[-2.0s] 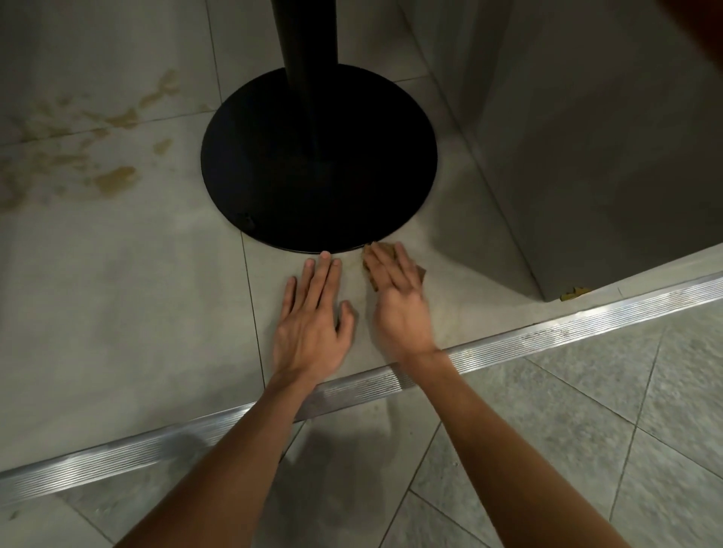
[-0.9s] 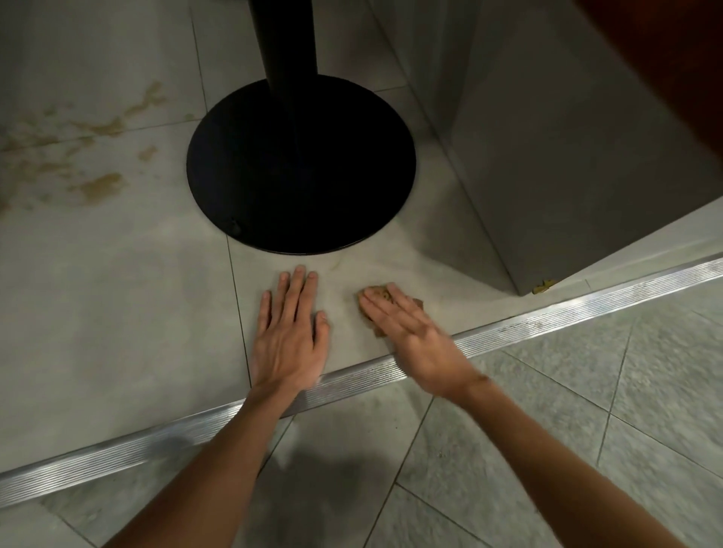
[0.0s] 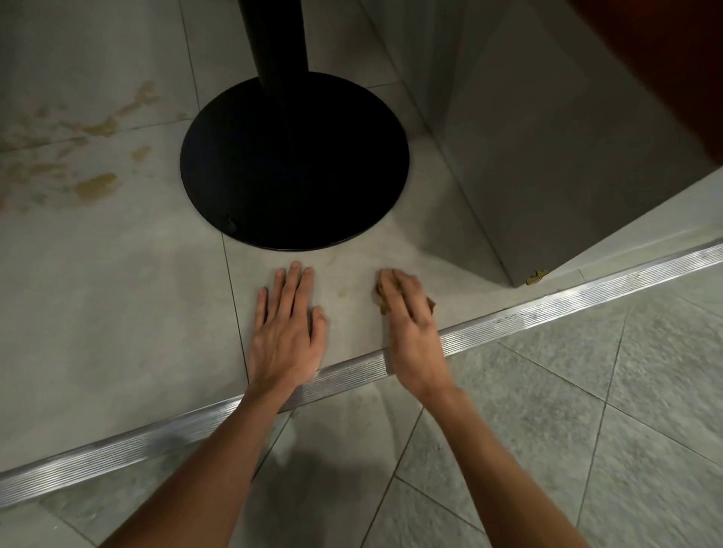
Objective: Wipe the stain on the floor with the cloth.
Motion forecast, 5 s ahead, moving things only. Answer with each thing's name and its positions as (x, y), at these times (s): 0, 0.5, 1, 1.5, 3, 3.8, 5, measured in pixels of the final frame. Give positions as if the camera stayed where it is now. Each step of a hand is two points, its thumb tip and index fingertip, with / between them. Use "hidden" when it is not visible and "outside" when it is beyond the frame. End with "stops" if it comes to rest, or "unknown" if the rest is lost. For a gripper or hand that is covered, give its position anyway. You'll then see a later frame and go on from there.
brown cloth: (403, 296) (441, 294) (448, 272) (419, 283) (314, 295) (385, 262) (289, 304)
left hand: (314, 309)/(303, 268) (314, 309)/(303, 269) (314, 309)/(304, 268) (314, 308)/(303, 267) (265, 309)/(248, 271) (266, 309)/(247, 272) (208, 328)/(192, 290)
right hand: (399, 313)/(391, 273) (477, 301)/(456, 261) (437, 279)/(442, 252) (415, 289)/(418, 256) (330, 310)/(307, 273) (390, 286)/(385, 243) (305, 335)/(290, 288)

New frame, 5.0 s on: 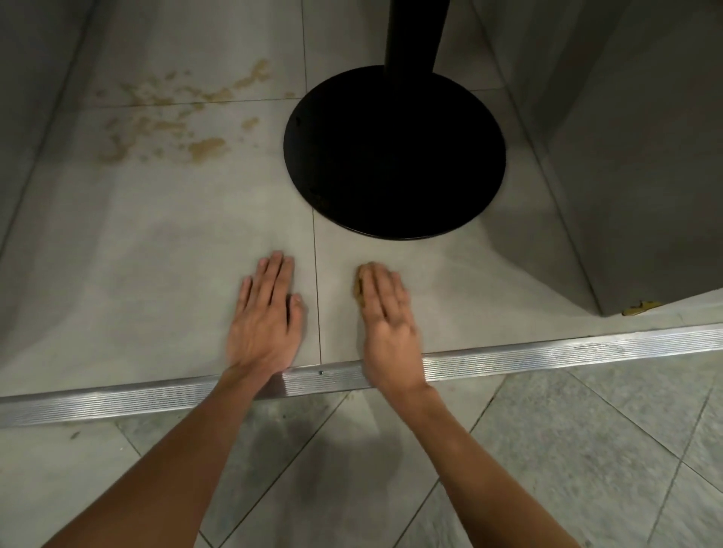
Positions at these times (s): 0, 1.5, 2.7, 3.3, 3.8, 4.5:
brown cloth: (373, 288) (267, 335) (235, 257) (219, 85) (228, 96) (261, 103)
left hand: (292, 296)/(283, 257) (216, 314)/(202, 279) (165, 231)/(178, 219) (166, 104)/(179, 97) (241, 97)/(222, 80) (269, 107)/(266, 81)
right hand: (383, 321)/(377, 272) (297, 354)/(258, 317) (235, 221)/(246, 225) (240, 112)/(235, 94) (306, 96)/(325, 80) (307, 99)/(329, 79)

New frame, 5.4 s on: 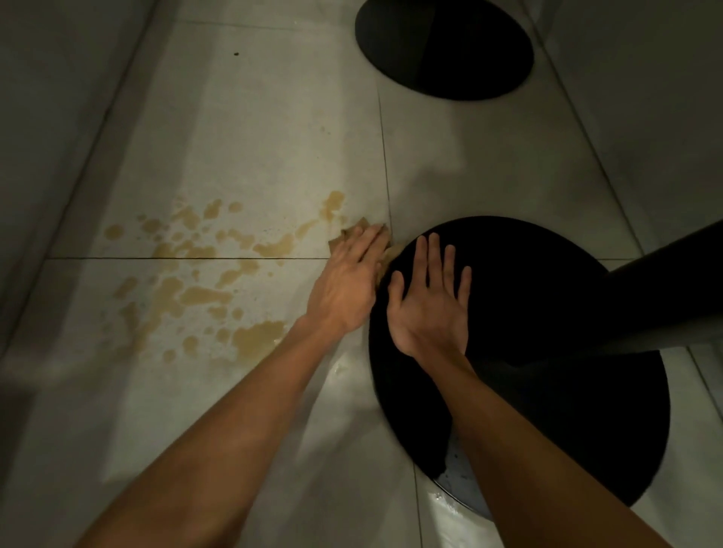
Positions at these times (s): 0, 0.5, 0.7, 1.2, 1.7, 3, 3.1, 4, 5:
brown cloth: (361, 249) (362, 246) (358, 275) (363, 224) (355, 243) (340, 240) (341, 229) (336, 332) (328, 298)
left hand: (374, 262)/(381, 226) (373, 260)/(382, 220) (366, 290)/(377, 253) (374, 228)/(381, 197) (364, 263)/(369, 220) (352, 246)/(353, 209) (352, 241)/(352, 199) (350, 350)/(348, 300) (340, 310)/(337, 265)
right hand: (402, 272)/(429, 240) (403, 272)/(430, 240) (403, 275)/(431, 241) (400, 247)/(432, 223) (398, 251)/(433, 220) (398, 247)/(432, 220) (398, 247)/(432, 219) (398, 249)/(429, 223) (387, 294)/(416, 261)

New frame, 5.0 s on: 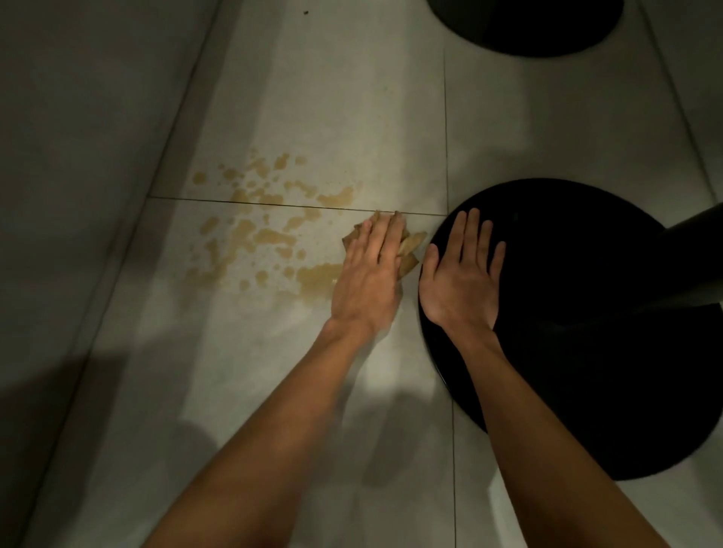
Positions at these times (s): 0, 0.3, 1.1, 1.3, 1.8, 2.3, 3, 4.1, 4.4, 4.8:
brown cloth: (382, 245) (373, 290) (357, 249) (353, 283) (363, 210) (373, 186) (357, 189) (338, 246) (328, 216) (319, 205)
left hand: (393, 256)/(392, 214) (384, 303)/(384, 258) (356, 268)/(365, 215) (364, 308)/(363, 254) (376, 218)/(376, 182) (383, 188)/(386, 157) (366, 192)/(366, 159) (350, 248)/(351, 212) (341, 221)/(339, 187) (331, 206)/(328, 175)
right hand: (438, 245)/(469, 217) (436, 245)/(469, 216) (434, 248)/(469, 218) (435, 246)/(468, 217) (434, 237)/(471, 206) (432, 234)/(470, 206) (432, 235)/(470, 205) (408, 235)/(436, 201) (366, 225)/(385, 192) (360, 223)/(383, 190)

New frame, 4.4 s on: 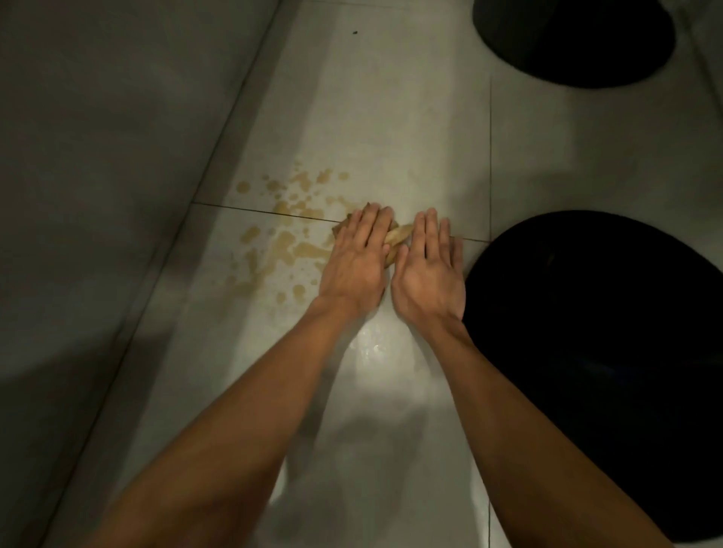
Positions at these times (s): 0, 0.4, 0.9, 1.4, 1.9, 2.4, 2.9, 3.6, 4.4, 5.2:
brown cloth: (371, 235) (361, 223) (358, 227) (353, 201) (342, 186) (327, 182) (305, 163) (298, 190) (290, 209) (262, 184)
left hand: (383, 242)/(384, 207) (375, 225)/(372, 194) (372, 230)/(370, 199) (366, 207)/(362, 176) (354, 193)/(352, 161) (341, 187)/(336, 155) (320, 164)/(312, 137) (309, 194)/(299, 162) (302, 213)/(296, 182) (273, 182)/(263, 155)
right hand: (409, 247)/(429, 215) (402, 244)/(427, 213) (404, 223)/(418, 194) (400, 216)/(416, 186) (400, 216)/(416, 186) (399, 216)/(416, 184) (381, 218)/(400, 181) stops

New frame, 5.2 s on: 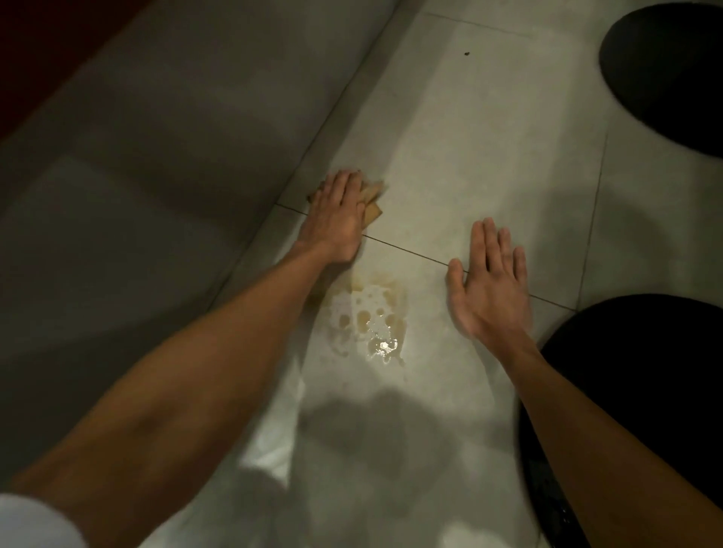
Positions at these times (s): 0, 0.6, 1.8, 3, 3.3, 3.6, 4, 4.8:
brown cloth: (347, 200) (339, 205) (331, 285) (306, 257) (320, 222) (322, 245) (304, 264) (280, 268)
left hand: (359, 201)/(354, 171) (350, 208)/(346, 177) (341, 287)/(342, 250) (318, 260)/(321, 226) (331, 226)/(329, 193) (332, 249)/(335, 215) (314, 272)/(314, 234) (290, 272)/(291, 238)

